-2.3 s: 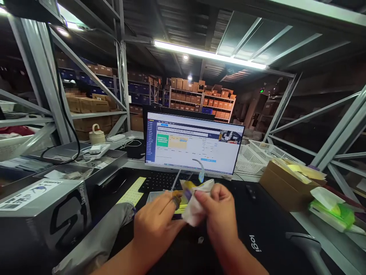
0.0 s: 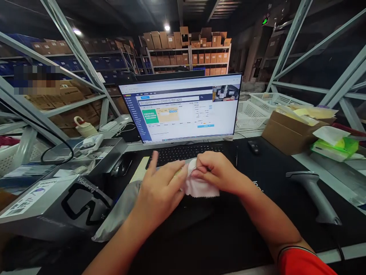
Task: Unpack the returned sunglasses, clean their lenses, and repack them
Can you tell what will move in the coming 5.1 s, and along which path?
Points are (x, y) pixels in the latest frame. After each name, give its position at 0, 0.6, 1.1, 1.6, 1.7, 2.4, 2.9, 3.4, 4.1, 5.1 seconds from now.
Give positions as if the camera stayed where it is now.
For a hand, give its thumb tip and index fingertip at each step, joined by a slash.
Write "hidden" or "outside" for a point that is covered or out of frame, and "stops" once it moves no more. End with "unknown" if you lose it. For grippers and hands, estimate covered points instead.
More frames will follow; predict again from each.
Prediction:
mirrored sport sunglasses: (186, 167) (182, 188) (182, 186) (171, 170) (172, 168) (170, 162) (180, 164) (184, 161) (169, 173) (176, 161)
white cleaning cloth: (199, 183) (202, 198) (207, 191) (222, 142) (222, 157) (184, 181) (176, 187) (177, 178) (212, 150) (184, 185)
left hand: (178, 182)/(188, 168) (167, 181)/(173, 171) (168, 181)/(173, 172) (156, 170)/(158, 158) (155, 169)/(157, 157) (155, 170)/(156, 155) (172, 175)/(170, 161) (174, 177)/(174, 164) (153, 177)/(171, 160) (169, 177)/(179, 165)
right hand: (191, 172)/(207, 176) (202, 197)/(219, 184) (209, 187)/(227, 181) (224, 141)/(221, 137) (224, 149)/(215, 142) (186, 184)/(181, 148) (178, 174)/(198, 148) (186, 168)/(204, 176) (214, 155)/(230, 158) (184, 178)/(199, 186)

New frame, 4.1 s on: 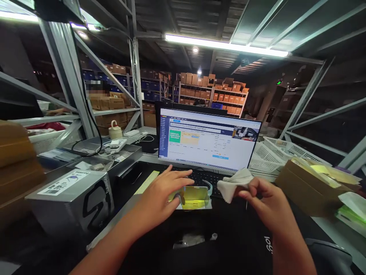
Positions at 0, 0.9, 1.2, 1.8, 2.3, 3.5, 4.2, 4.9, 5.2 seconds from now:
mirrored sport sunglasses: (190, 196) (200, 185) (202, 182) (209, 189) (211, 194) (198, 194) (176, 159) (177, 169) (212, 169)
white cleaning cloth: (233, 184) (206, 211) (219, 193) (198, 201) (223, 197) (228, 182) (196, 192) (231, 217) (244, 227)
left hand: (174, 195)/(195, 183) (192, 199)/(205, 190) (195, 209)/(198, 193) (202, 206)/(201, 201) (203, 206)/(205, 206) unknown
right hand: (235, 189)/(251, 197) (203, 205)/(217, 219) (214, 197)/(228, 215) (208, 206)/(228, 230) (239, 183)/(252, 198) (241, 170)/(238, 174) (201, 200)/(199, 209) (203, 202)/(195, 193) (232, 178)/(229, 172)

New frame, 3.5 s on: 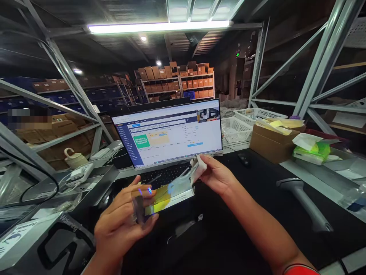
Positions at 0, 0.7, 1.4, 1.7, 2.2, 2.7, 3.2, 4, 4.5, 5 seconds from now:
mirrored sport sunglasses: (163, 194) (130, 170) (140, 178) (178, 163) (190, 136) (192, 125) (196, 121) (180, 138) (187, 168) (179, 187)
white cleaning cloth: (198, 168) (173, 188) (214, 195) (229, 198) stops
translucent white protective sleeve: (186, 227) (186, 227) (186, 227) (186, 227) (203, 215) (167, 205) (171, 195) (170, 200) (163, 189) (160, 179)
right hand: (199, 155)/(201, 158) (172, 197)/(173, 205) (174, 197)/(165, 193) (196, 164)/(193, 159) (214, 147)/(214, 146) (211, 146)/(211, 149) (209, 153)/(211, 155) (203, 163)/(204, 165) (204, 172)/(204, 178) (206, 169)/(194, 169)

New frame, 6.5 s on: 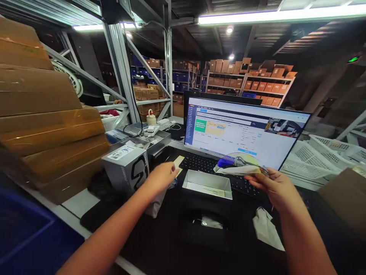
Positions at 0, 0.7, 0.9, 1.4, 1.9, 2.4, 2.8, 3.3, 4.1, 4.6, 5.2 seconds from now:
mirrored sport sunglasses: (239, 162) (257, 159) (270, 176) (264, 228) (228, 228) (208, 238) (202, 241) (223, 241) (229, 237) (221, 245) (199, 250)
gray drawstring pouch: (157, 199) (195, 197) (195, 198) (193, 193) (187, 202) (175, 213) (174, 227) (196, 220) (202, 200) (199, 197) (187, 209)
translucent white protective sleeve: (234, 170) (258, 168) (265, 184) (258, 236) (233, 229) (209, 222) (206, 230) (221, 232) (223, 247) (216, 248) (206, 250)
left hand: (178, 170)/(174, 172) (187, 204)/(200, 203) (201, 219)/(202, 206) (201, 201)/(201, 205) (192, 212)/(191, 218) (180, 228)/(175, 247) (191, 205)/(185, 199) (216, 215)/(221, 221) (217, 259)/(221, 253) (196, 222)/(194, 222) (176, 238)/(181, 240)
right hand: (253, 172)/(251, 169) (280, 167)/(274, 169) (298, 192)/(289, 188) (294, 260)/(281, 246) (244, 245)/(235, 232) (240, 256)/(222, 241) (234, 257)/(213, 242) (240, 245)/(224, 232) (233, 262)/(222, 262) outside/(219, 264) outside/(213, 258)

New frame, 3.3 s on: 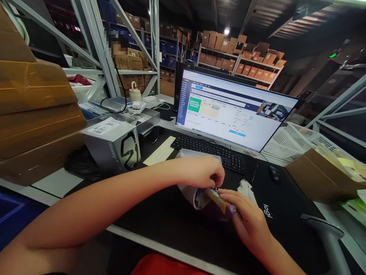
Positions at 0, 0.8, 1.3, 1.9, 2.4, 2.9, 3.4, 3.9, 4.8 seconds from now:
mirrored sport sunglasses: (217, 205) (222, 202) (215, 208) (197, 213) (187, 202) (177, 199) hidden hidden hidden
gray drawstring pouch: (193, 191) (201, 175) (195, 173) (187, 185) (173, 191) (172, 188) (168, 193) (180, 202) (205, 182)
translucent white protective sleeve: (216, 199) (217, 210) (211, 211) (203, 213) hidden hidden hidden hidden hidden
left hand: (212, 185)/(216, 190) (214, 218)/(216, 214) (192, 193)/(190, 193) (175, 206)/(180, 208) (167, 210)/(172, 210) (164, 206)/(168, 207) (178, 217)/(187, 220) (185, 231)/(190, 240) (200, 215)/(201, 221)
right hand: (231, 207)/(219, 198) (225, 219)/(215, 220) (224, 231)/(214, 222) (217, 235)/(209, 218) (202, 207)/(195, 209) (187, 204)/(182, 199) (182, 201)/(177, 193) (196, 217)/(192, 214) (219, 192)/(218, 197)

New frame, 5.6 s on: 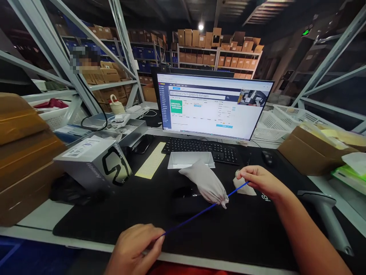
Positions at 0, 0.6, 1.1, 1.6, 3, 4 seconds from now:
gray drawstring pouch: (205, 182) (198, 171) (229, 164) (185, 202) (195, 203) hidden
black zippered glasses case: (192, 202) (192, 202) (192, 202) (192, 202) (199, 213) (205, 202)
left hand: (161, 233)/(164, 234) (194, 169)/(197, 170) (183, 225)/(195, 219) (184, 231)/(194, 221) (173, 224)/(178, 214) (188, 214)/(196, 185)
right hand: (239, 172)/(237, 180) (201, 187)/(201, 152) (224, 169)/(223, 152) (201, 197)/(193, 196) (223, 223)/(216, 205) (241, 204)/(239, 188)

